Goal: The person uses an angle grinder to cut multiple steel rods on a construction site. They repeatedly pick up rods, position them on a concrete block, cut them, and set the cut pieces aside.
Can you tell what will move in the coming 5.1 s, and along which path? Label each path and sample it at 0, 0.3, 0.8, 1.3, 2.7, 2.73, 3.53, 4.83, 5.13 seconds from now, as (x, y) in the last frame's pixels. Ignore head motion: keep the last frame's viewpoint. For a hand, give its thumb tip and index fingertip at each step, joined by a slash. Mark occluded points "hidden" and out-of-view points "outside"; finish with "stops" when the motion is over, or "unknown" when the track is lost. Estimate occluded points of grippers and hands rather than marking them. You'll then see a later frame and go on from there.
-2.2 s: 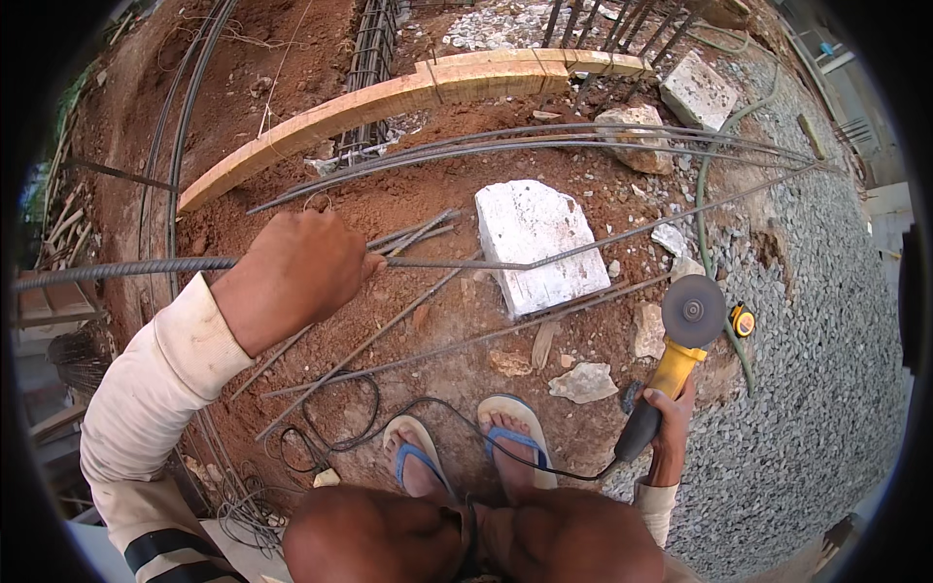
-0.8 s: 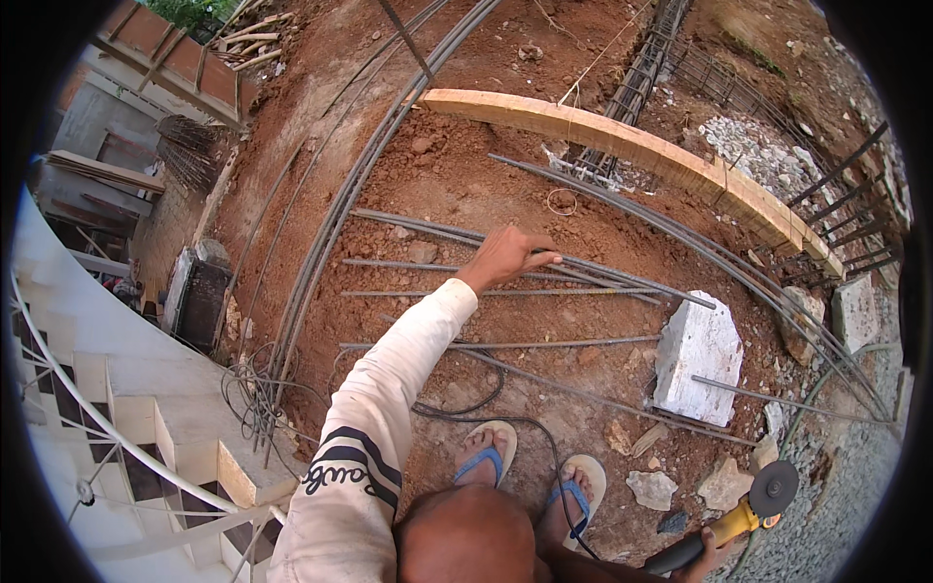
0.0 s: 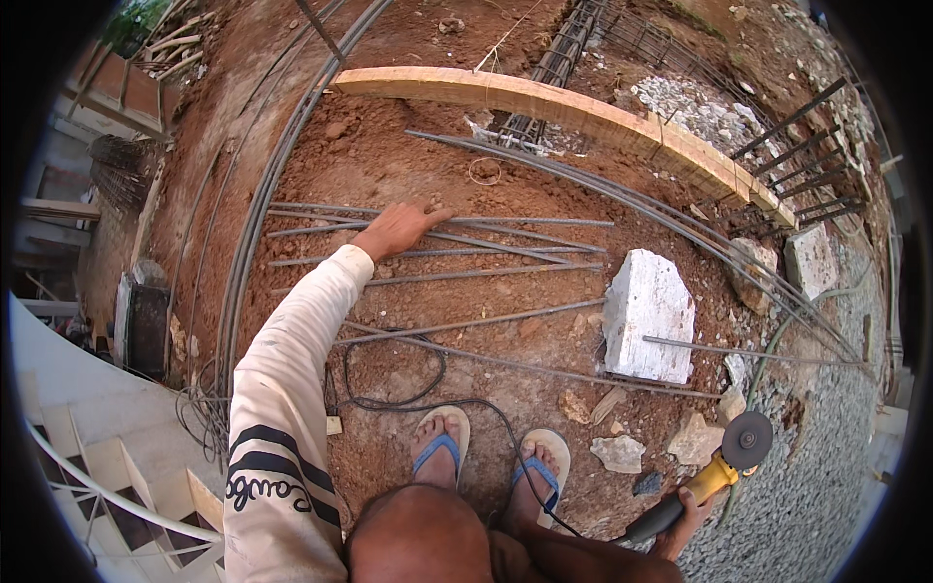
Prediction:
yellow angle grinder: (710, 480) (708, 479) (707, 477) (705, 478) (704, 481) (704, 481) (705, 493) (687, 527) (700, 507)
short steel rod: (452, 325) (452, 325) (452, 325) (452, 325) (452, 325) (452, 325) (561, 289) (671, 319) (540, 324)
long steel rod: (765, 356) (765, 356) (765, 356) (765, 356) (765, 356) (765, 356) (765, 356) (797, 352) (691, 346)
left hand: (424, 225)/(447, 210) (422, 210)/(454, 193) (444, 261)/(443, 237) (438, 254)/(440, 237) (442, 309)/(443, 294) (448, 316)/(448, 298) (546, 303)/(554, 289) (696, 332)/(687, 324) (562, 332)/(560, 322)
right hand: (687, 488)/(701, 480) (682, 489)/(703, 476) (685, 488)/(699, 476) (681, 488)/(694, 477) (682, 488)/(695, 478) (682, 488)/(696, 477) (682, 500)/(695, 487) (669, 529)/(677, 523) (682, 510)/(693, 501)

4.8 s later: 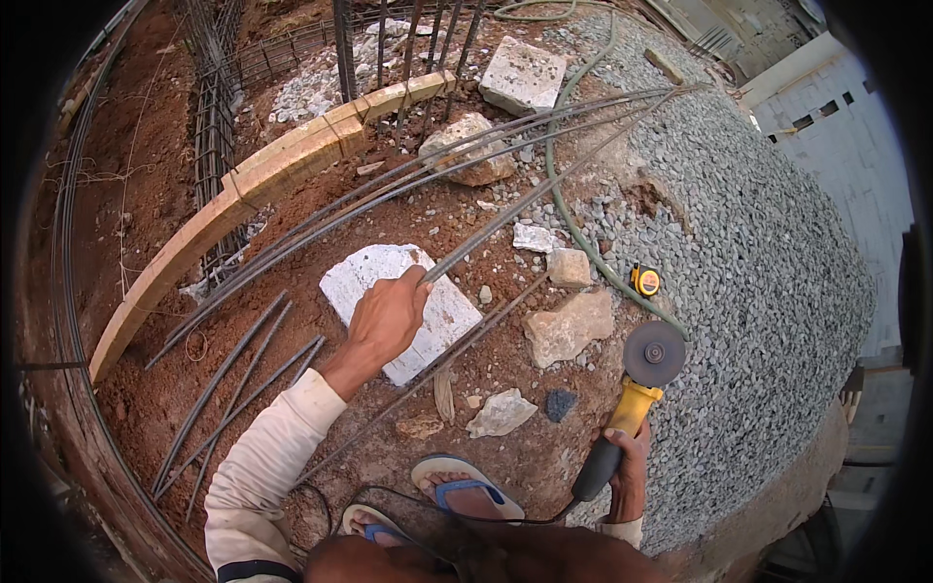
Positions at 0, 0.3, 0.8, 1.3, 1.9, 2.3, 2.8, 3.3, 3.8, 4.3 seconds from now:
yellow angle grinder: (631, 408) (616, 391) (607, 334) (595, 339) (558, 287) (537, 279) (559, 328) (555, 338) (556, 335) (557, 374)
short steel rod: (408, 290) (324, 405) (323, 420) (338, 409) (345, 405) (346, 404) (338, 404) (341, 403) (341, 404) (328, 432)
long steel rod: (554, 181) (434, 302) (375, 377) (388, 368) (403, 351) (399, 353) (391, 358) (394, 357) (395, 357) (388, 370)
left hand: (428, 285)/(418, 285) (331, 405)/(327, 396) (347, 404)/(346, 389) (369, 385)/(367, 381) (373, 386)/(370, 378) (370, 385)/(369, 372) (374, 378)/(370, 379) (376, 377)/(372, 375) (377, 376)/(369, 374) (358, 403)/(355, 403)
right hand: (611, 431)/(619, 411) (597, 415)/(607, 388) (595, 380)/(593, 360) (579, 370)/(578, 361) (496, 363)/(489, 365) (465, 360)/(461, 356) (484, 359)/(482, 346) (483, 365)/(483, 347) (487, 371)/(489, 348) (544, 407)/(545, 376)

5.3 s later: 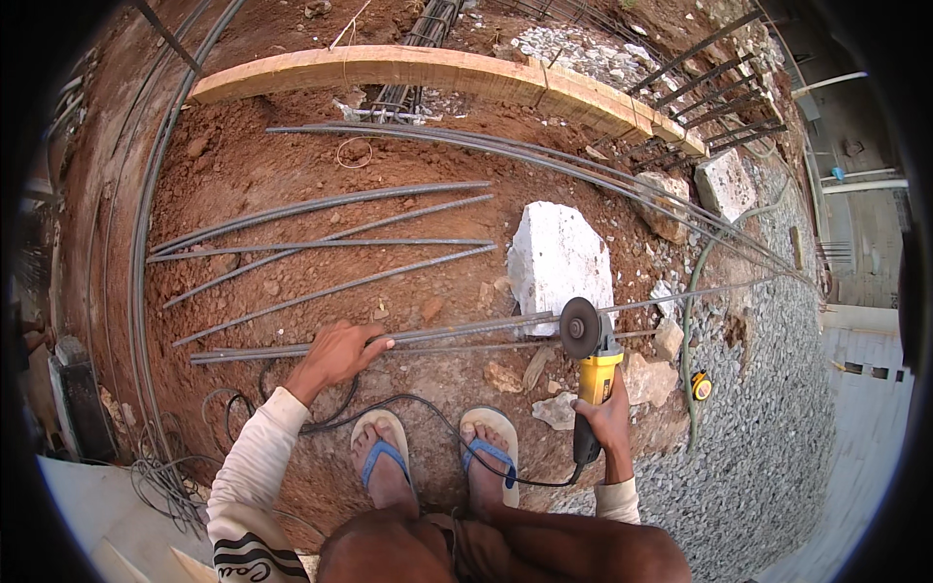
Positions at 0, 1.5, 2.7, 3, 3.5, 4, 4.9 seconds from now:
long steel rod: (532, 321) (515, 324) stops

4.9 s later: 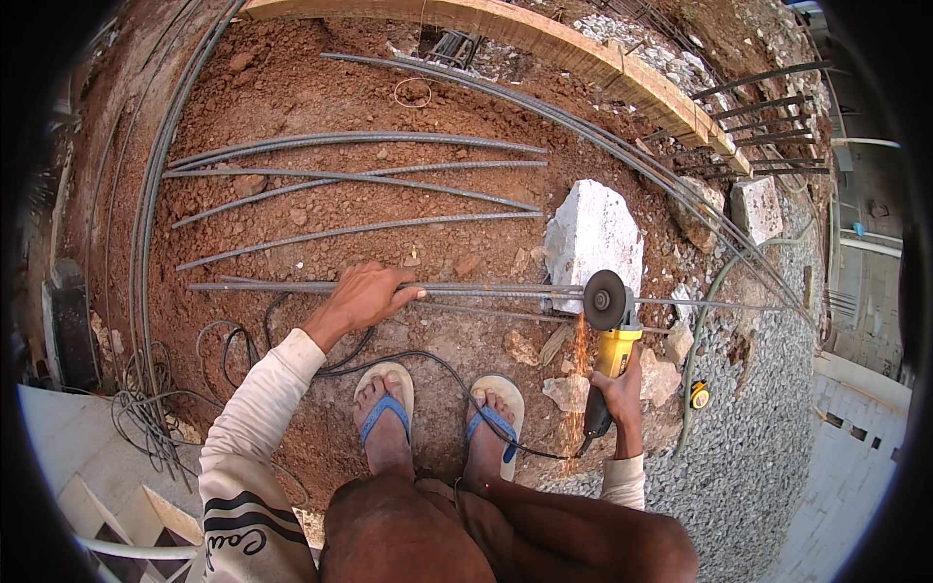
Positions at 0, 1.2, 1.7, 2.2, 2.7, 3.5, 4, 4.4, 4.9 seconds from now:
yellow angle grinder: (614, 351) (614, 352) (614, 352) (615, 352) (614, 352) (614, 351) (614, 351) (614, 353) (636, 373)
short steel rod: (389, 289) (389, 287) (388, 285) (389, 285) (388, 285) (388, 286) (388, 286) (388, 287) (383, 269)
left hand: (419, 295)/(406, 282) (420, 295)/(407, 280) (420, 295)/(407, 280) (421, 295)/(408, 283) (421, 293)/(409, 278) (420, 294)/(408, 281) (421, 294)/(408, 283) (421, 293)/(408, 281) (418, 267)/(403, 264)
right hand: (591, 374)/(611, 343) (591, 375)/(612, 341) (593, 375)/(611, 343) (592, 374)/(613, 342) (591, 374)/(613, 341) (591, 374)/(614, 340) (591, 374)/(612, 340) (594, 374)/(613, 343) (612, 391)/(630, 369)

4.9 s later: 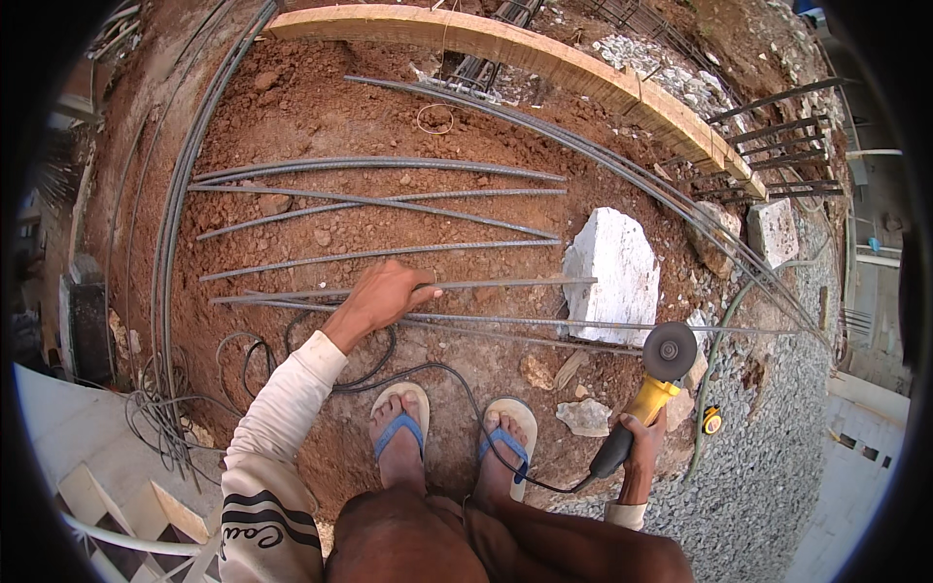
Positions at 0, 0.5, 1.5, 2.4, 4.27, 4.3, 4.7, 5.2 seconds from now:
yellow angle grinder: (649, 399) (644, 403) (664, 408) (668, 435) (653, 466) (656, 463) (657, 479) (659, 486)
short steel rod: (404, 289) (387, 276) (376, 269) stops
long steel rod: (551, 322) (551, 322) (531, 337) (601, 320) (726, 322) stops
short steel rod: hidden hidden hidden hidden (436, 236) (437, 235) (507, 177) (711, 240)
left hand: (438, 292)/(423, 287) (414, 283)/(409, 270) (407, 338)/(392, 330) (419, 311)/(368, 317) (460, 240)/(438, 229) (455, 245)/(434, 232) (533, 207)/(514, 186) (714, 276)/(699, 267)
right hand: (624, 416)/(642, 395) (620, 420)/(640, 396) (632, 409)/(649, 388) (641, 447)/(659, 429) (637, 470)/(644, 463) (638, 470)/(646, 462) (643, 481)/(649, 474) (645, 488)/(648, 482)

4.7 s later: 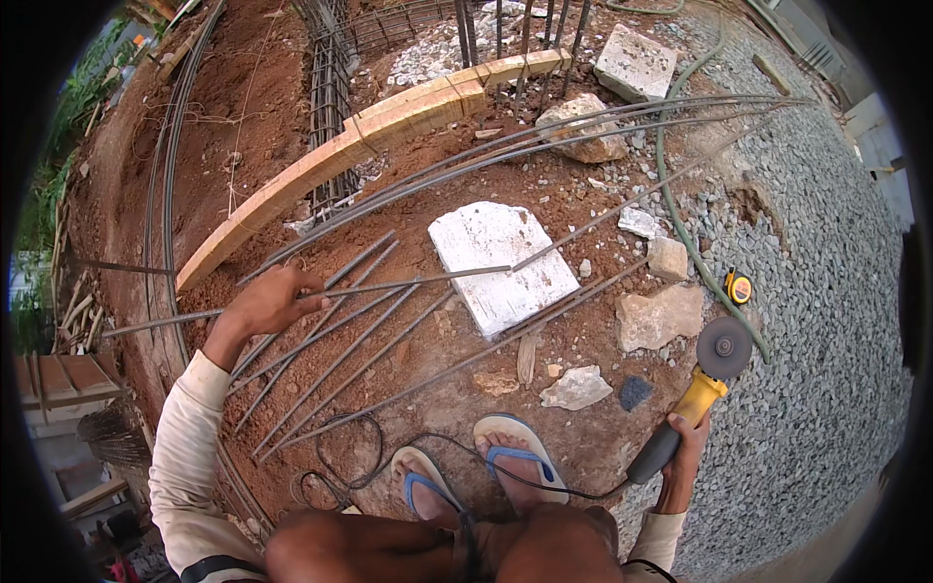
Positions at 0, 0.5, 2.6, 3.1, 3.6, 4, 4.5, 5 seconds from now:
yellow angle grinder: (695, 399) (705, 404) hidden hidden hidden (658, 379) (652, 385) (650, 387)
long steel rod: (641, 195) (641, 195) (423, 314) (418, 324) (412, 335) (428, 313) (437, 301) (422, 315)
short steel rod: (306, 297) (541, 152) (394, 342) (404, 347) (412, 346) (413, 334) (416, 330) (392, 345)
left hand: (331, 301)/(324, 292) (573, 177)/(559, 182) (412, 344)/(412, 328) (427, 334)/(430, 319) (429, 336)/(431, 321) (422, 338)/(420, 334) (419, 337)/(417, 333) (410, 334)/(403, 331)

